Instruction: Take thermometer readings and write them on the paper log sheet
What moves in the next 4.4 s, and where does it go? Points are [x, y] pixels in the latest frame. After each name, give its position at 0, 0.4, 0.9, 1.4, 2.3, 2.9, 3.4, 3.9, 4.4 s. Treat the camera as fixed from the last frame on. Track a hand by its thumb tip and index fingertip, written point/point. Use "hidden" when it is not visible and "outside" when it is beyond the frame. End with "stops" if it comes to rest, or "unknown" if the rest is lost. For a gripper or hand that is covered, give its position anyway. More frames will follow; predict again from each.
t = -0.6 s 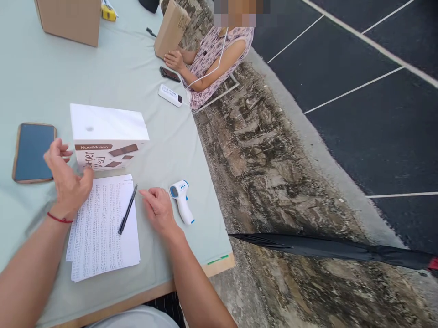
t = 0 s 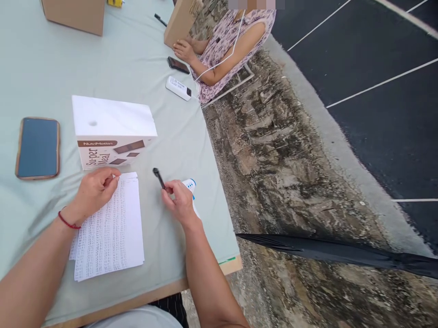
black pen: [161, 181] [168, 188] [162, 190] [158, 189] [156, 189] [157, 189] stops
left hand: [114, 179]/[118, 180] [120, 191]/[122, 190] [119, 191]/[122, 194] stops
right hand: [161, 188]/[161, 190] [143, 183]/[145, 182] [140, 185]/[141, 188] stops

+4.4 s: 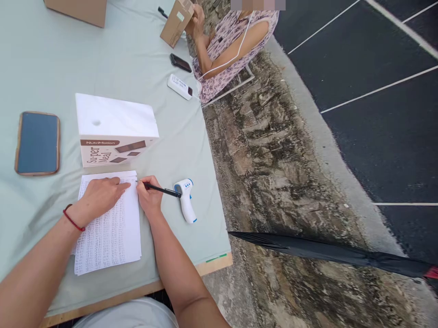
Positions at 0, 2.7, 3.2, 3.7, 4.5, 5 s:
white and blue infrared thermometer: [185, 199] [125, 182] [124, 182] [125, 182] [153, 185] [181, 192]
black pen: [159, 189] hidden hidden hidden hidden [143, 195]
left hand: [118, 189]/[122, 192] [99, 153]/[93, 142] unknown
right hand: [140, 183]/[140, 186] [123, 186]/[120, 184] [127, 182]/[120, 179] [126, 183]/[119, 179] [147, 193]/[141, 186] [167, 202]/[161, 200]

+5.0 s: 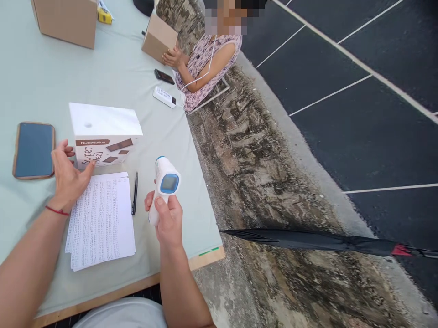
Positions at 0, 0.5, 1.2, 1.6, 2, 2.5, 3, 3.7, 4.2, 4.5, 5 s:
black pen: [135, 193] [135, 193] [141, 189] [147, 194] [144, 192] stops
left hand: [93, 162]/[72, 142] [111, 181]/[111, 183] [114, 189]/[116, 184] stops
right hand: [154, 195]/[150, 196] [160, 186]/[168, 184] [141, 186]/[145, 176] [137, 183]/[130, 183] [128, 186]/[128, 188] stops

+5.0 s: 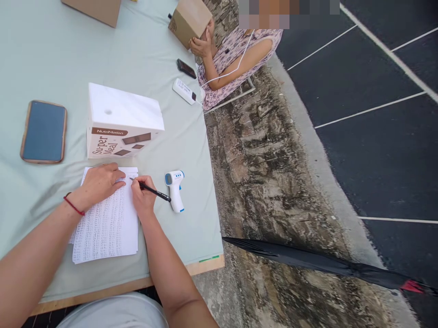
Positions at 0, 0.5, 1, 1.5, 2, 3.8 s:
white Super Meal box: [125, 121] [125, 121] [125, 121] [125, 121] [122, 130] [124, 131]
white and blue infrared thermometer: [176, 190] [176, 190] [176, 190] [176, 190] [176, 190] [135, 170]
black pen: [151, 190] [151, 190] [155, 191] [154, 190] [123, 193] [127, 214]
left hand: [121, 180]/[122, 180] [121, 181]/[123, 180] [121, 181]/[122, 179] [114, 165]/[111, 168] [110, 156]/[86, 123] [106, 147]/[99, 131]
right hand: [135, 181]/[135, 184] [136, 180]/[136, 184] [141, 179]/[140, 181] [142, 176]/[140, 174] [133, 183]/[125, 172] [132, 170]/[126, 175]

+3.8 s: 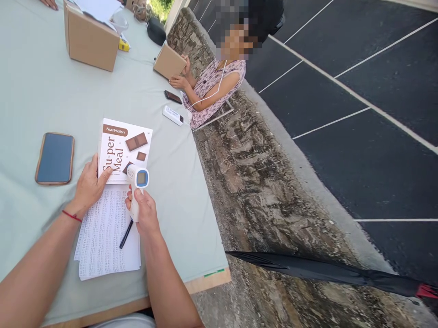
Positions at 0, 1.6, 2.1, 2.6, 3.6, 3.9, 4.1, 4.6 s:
white and blue infrared thermometer: [137, 187] [173, 194] [165, 192] [169, 198] stops
black pen: [127, 231] [127, 231] [127, 231] [127, 231] [128, 216] [175, 195] [169, 206] [163, 197]
right hand: [135, 187]/[129, 191] [161, 201]/[156, 209] [158, 199]/[164, 193] [148, 206]/[142, 199] [140, 212]/[135, 213] [156, 201]/[157, 202] [148, 196]/[148, 195] [141, 194]/[141, 197]

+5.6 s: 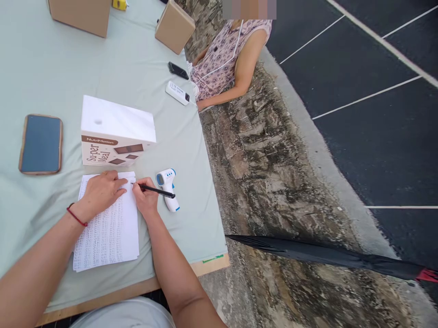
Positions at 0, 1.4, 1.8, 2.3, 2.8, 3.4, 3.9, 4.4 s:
black pen: [153, 190] [155, 189] [155, 189] [155, 189] [158, 189] [158, 189] [139, 211] [136, 219]
left hand: [121, 188]/[122, 187] [123, 187]/[124, 185] [122, 187]/[124, 185] [122, 187]/[124, 186] [123, 187]/[124, 186] [122, 187]/[124, 185] [96, 165]/[91, 166] unknown
right hand: [135, 184]/[137, 187] [137, 184]/[138, 187] [137, 185]/[139, 187] [137, 185]/[139, 187] [139, 184]/[141, 186] [140, 184]/[142, 186] [140, 195]/[130, 187] [145, 204]/[134, 196]

